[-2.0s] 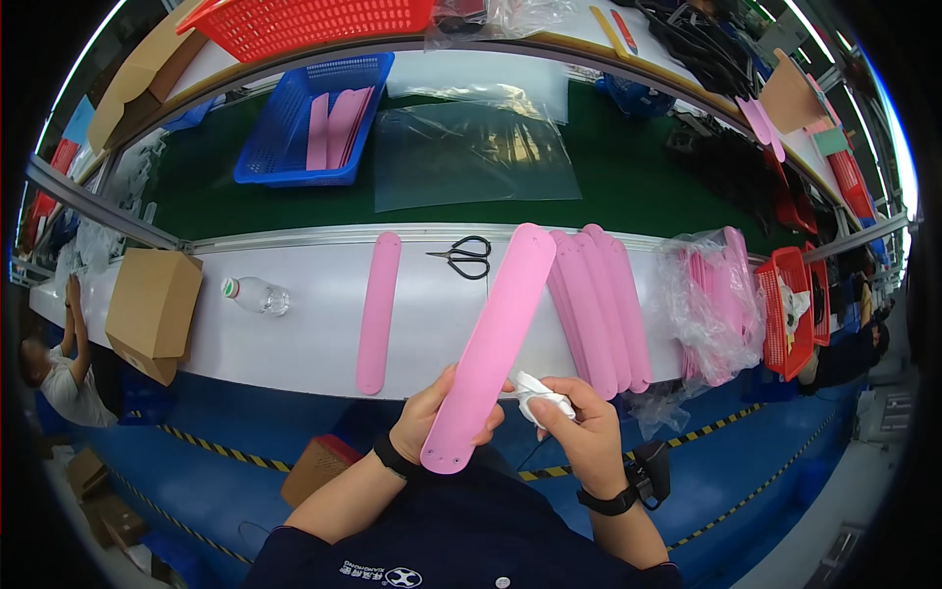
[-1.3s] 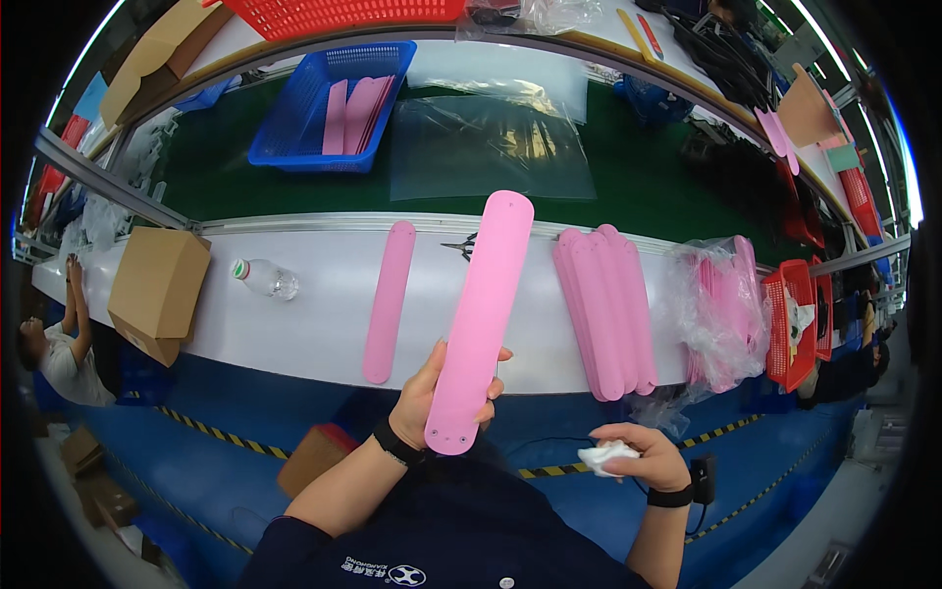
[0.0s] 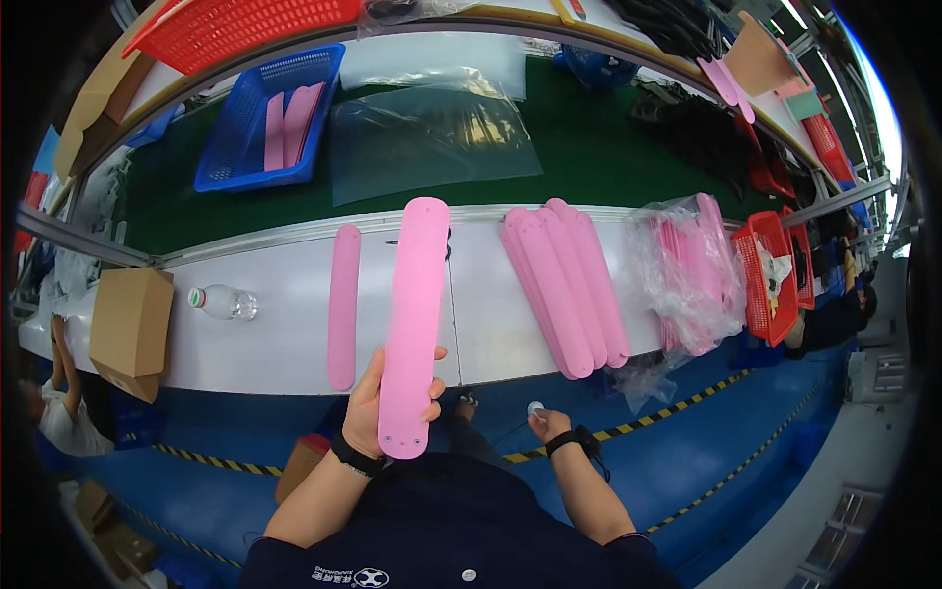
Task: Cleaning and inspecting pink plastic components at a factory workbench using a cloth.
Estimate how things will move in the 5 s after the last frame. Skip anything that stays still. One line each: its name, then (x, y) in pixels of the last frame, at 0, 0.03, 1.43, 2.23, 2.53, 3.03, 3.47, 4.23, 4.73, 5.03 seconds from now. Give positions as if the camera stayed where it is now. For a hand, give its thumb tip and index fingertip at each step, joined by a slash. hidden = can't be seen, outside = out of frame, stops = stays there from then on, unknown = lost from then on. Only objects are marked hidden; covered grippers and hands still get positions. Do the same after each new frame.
pink plastic strip: (414, 327) (403, 330) (413, 342) (351, 364) (348, 313) (351, 317) (348, 317) (400, 331) (481, 321) (494, 304)
pink plastic strip: (343, 306) (343, 306) (343, 306) (343, 306) (343, 306) (334, 285) (328, 279) hidden hidden hidden
white cloth: (536, 409) (530, 399) (433, 360) (528, 352) (516, 372) (509, 362) (576, 353) (750, 201) (745, 91) (742, 90)
left hand: (383, 348)/(431, 341) (375, 349)/(420, 342) (387, 367)/(427, 357) (327, 350)/(341, 342) (327, 309)/(341, 290) (343, 331)/(309, 306) (352, 321)/(305, 295) (396, 310)/(379, 302) (439, 303)/(469, 276) (454, 286)/(489, 259)
right hand: (530, 405)/(528, 404) (526, 398)/(524, 396) (460, 364)/(465, 348) (540, 360)/(544, 353) (530, 379)/(534, 371) (524, 375)/(521, 362) (581, 369)/(581, 356) (747, 215)/(747, 208) (742, 96)/(748, 94) (755, 116)/(756, 110)

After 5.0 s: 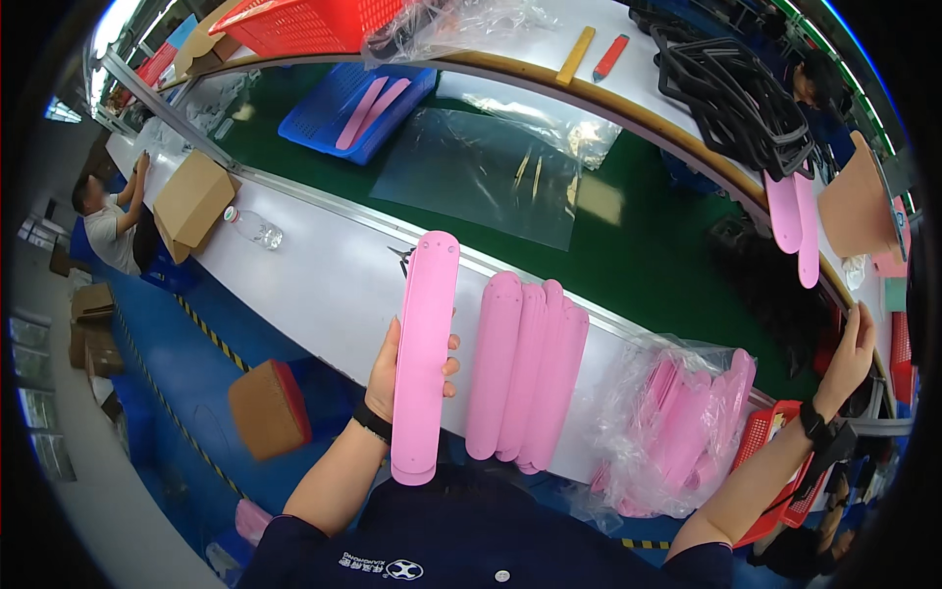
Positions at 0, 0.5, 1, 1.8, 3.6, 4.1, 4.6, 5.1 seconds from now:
pink plastic strip: (425, 353) (484, 365) hidden hidden hidden hidden hidden hidden
large stack of pink plastic strips: (509, 370) (509, 370) (500, 363) (491, 360) (511, 355) (503, 362) stops
left hand: (395, 317)/(452, 314) (487, 371)/(463, 341) (476, 371)/(478, 346) (458, 375)/(462, 338) (480, 372)/(480, 361) (459, 356)/(458, 360) (460, 363)/(458, 337) (474, 374)/(464, 346)
right hand: (853, 312)/(859, 305) (513, 470)/(519, 467) (503, 420)/(519, 406) (487, 404)/(512, 395) (507, 474)/(504, 472) (498, 490)/(493, 494) (523, 467)/(535, 450) (508, 424)/(545, 406)

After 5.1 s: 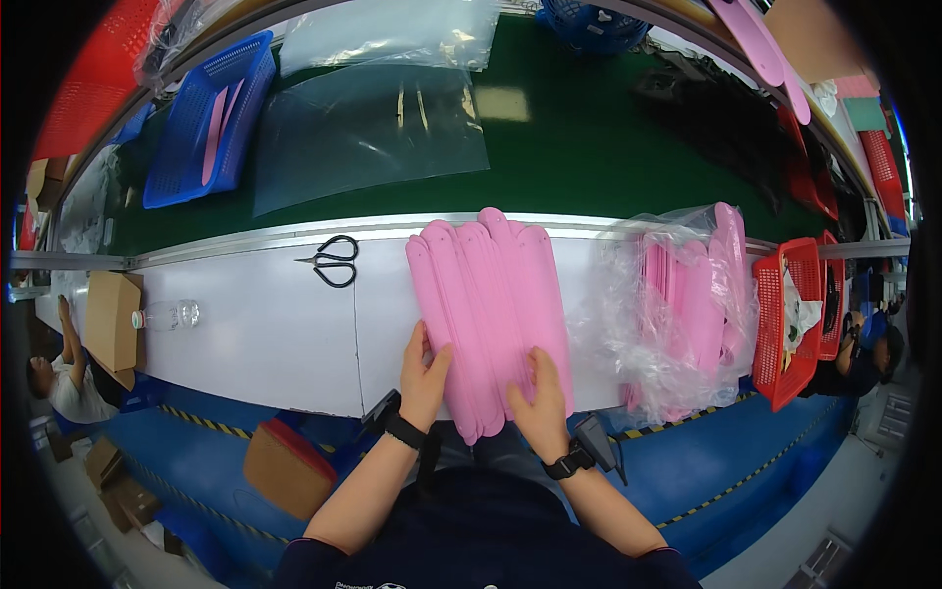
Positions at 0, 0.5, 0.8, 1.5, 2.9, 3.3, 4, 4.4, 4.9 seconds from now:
large stack of pink plastic strips: (465, 324) (445, 335) (443, 338) (433, 407) (489, 367) (481, 409) (433, 345) (467, 376) (513, 389)
left hand: (448, 349)/(424, 323) (453, 347)/(434, 324) (449, 357)/(431, 326) (461, 458)/(386, 370) (483, 455)/(455, 343) (487, 456)/(476, 352) (403, 325)/(412, 267) (401, 335)/(425, 293) (478, 421)/(464, 329)
right hand: (509, 386)/(538, 348) (440, 376)/(469, 357) (431, 389)/(460, 368) (438, 442)/(450, 336) (481, 416)/(485, 311) (480, 439)/(448, 355) (458, 410)/(463, 282) (483, 435)/(459, 354) (564, 410)/(500, 363)

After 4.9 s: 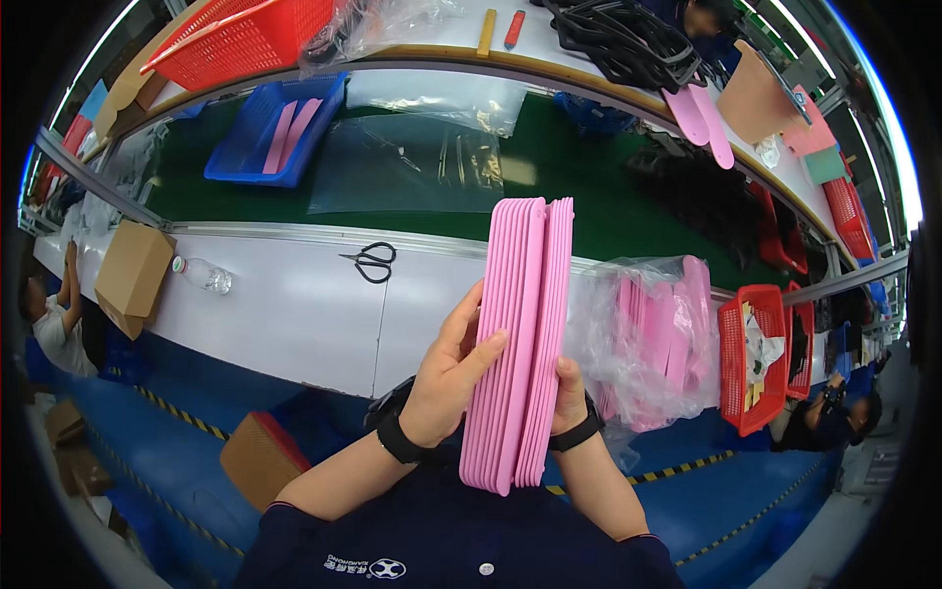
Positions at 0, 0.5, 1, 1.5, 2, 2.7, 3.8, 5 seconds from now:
large stack of pink plastic strips: (518, 346) (516, 349) (519, 345) (518, 339) (514, 333) (451, 333) (455, 331) (463, 317)
left hand: (501, 337)/(493, 285) (513, 324)/(497, 277) (505, 317)/(492, 272) (504, 318)/(486, 273) (494, 317)/(482, 277) (395, 302)/(466, 277) (393, 296)/(442, 274) (483, 318)/(444, 268)
right hand: (556, 357)/(508, 333) (575, 335)/(521, 320) (584, 328)/(522, 312) (586, 331)/(526, 307) (567, 346)/(517, 326) (492, 427)/(494, 359) (507, 468)/(494, 359) (497, 391)/(483, 314)

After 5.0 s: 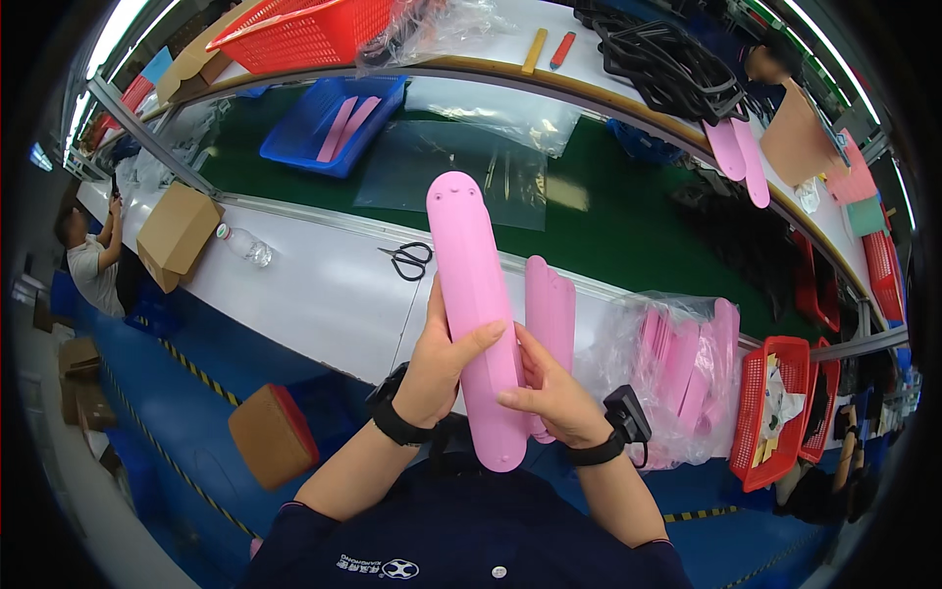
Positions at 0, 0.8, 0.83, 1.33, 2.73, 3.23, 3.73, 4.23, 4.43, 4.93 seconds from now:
large stack of pink plastic strips: (478, 321) (437, 286) (431, 279) (388, 238) (435, 283) (438, 282) (439, 279) (391, 220) (376, 200) (374, 193)
blue plastic basket: (333, 127) (333, 127) (333, 127) (330, 139) (348, 156) stops
bunch of pink plastic strips: (356, 124) (356, 124) (356, 124) (356, 124) (385, 167) (387, 162) (379, 159) stops
left hand: (496, 324)/(468, 272) (350, 214)/(352, 211) (347, 205)/(348, 205) (358, 176)/(356, 173) (385, 171)/(382, 163) (411, 185)/(401, 164) (396, 168)/(393, 162) (391, 171)/(383, 169) (367, 177)/(346, 164) (383, 180)/(365, 164)
right hand: (497, 397)/(500, 322) (449, 302)/(442, 295) (443, 297)/(437, 290) (392, 266)/(387, 264) (433, 331)/(436, 320) (438, 326)/(436, 318) (436, 327)/(435, 318) (393, 243)/(396, 236) (379, 218)/(381, 214) (378, 209)/(376, 209)

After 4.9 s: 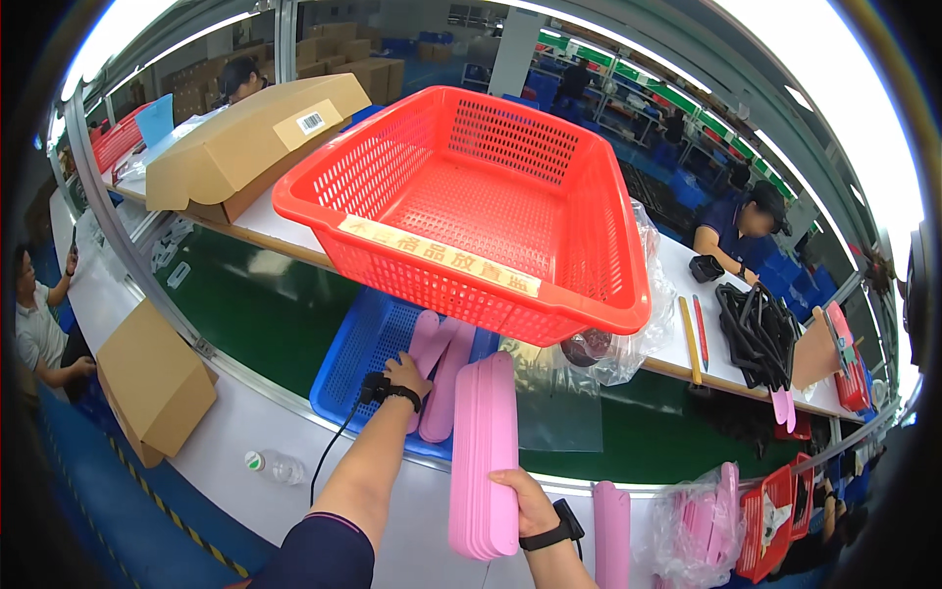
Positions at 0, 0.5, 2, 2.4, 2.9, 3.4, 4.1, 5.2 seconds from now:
large stack of pink plastic strips: (486, 456) (477, 442) (472, 385) stops
small stack of pink plastic strips: (612, 539) (612, 539) (615, 546) (608, 550) (662, 541) (668, 574) (639, 549) (684, 575)
left hand: (420, 382)/(399, 359) (425, 377)/(398, 360) (546, 475)/(547, 465) (585, 549)/(569, 542) (628, 561)/(610, 533) outside/(642, 535) (623, 572)/(618, 532) (612, 534)/(635, 519)
right hand: (493, 476)/(476, 465) (480, 458)/(467, 445) (603, 570)/(618, 569) (575, 567)/(591, 559) (608, 573)/(619, 547) outside/(647, 539) (590, 571)/(608, 545) outside

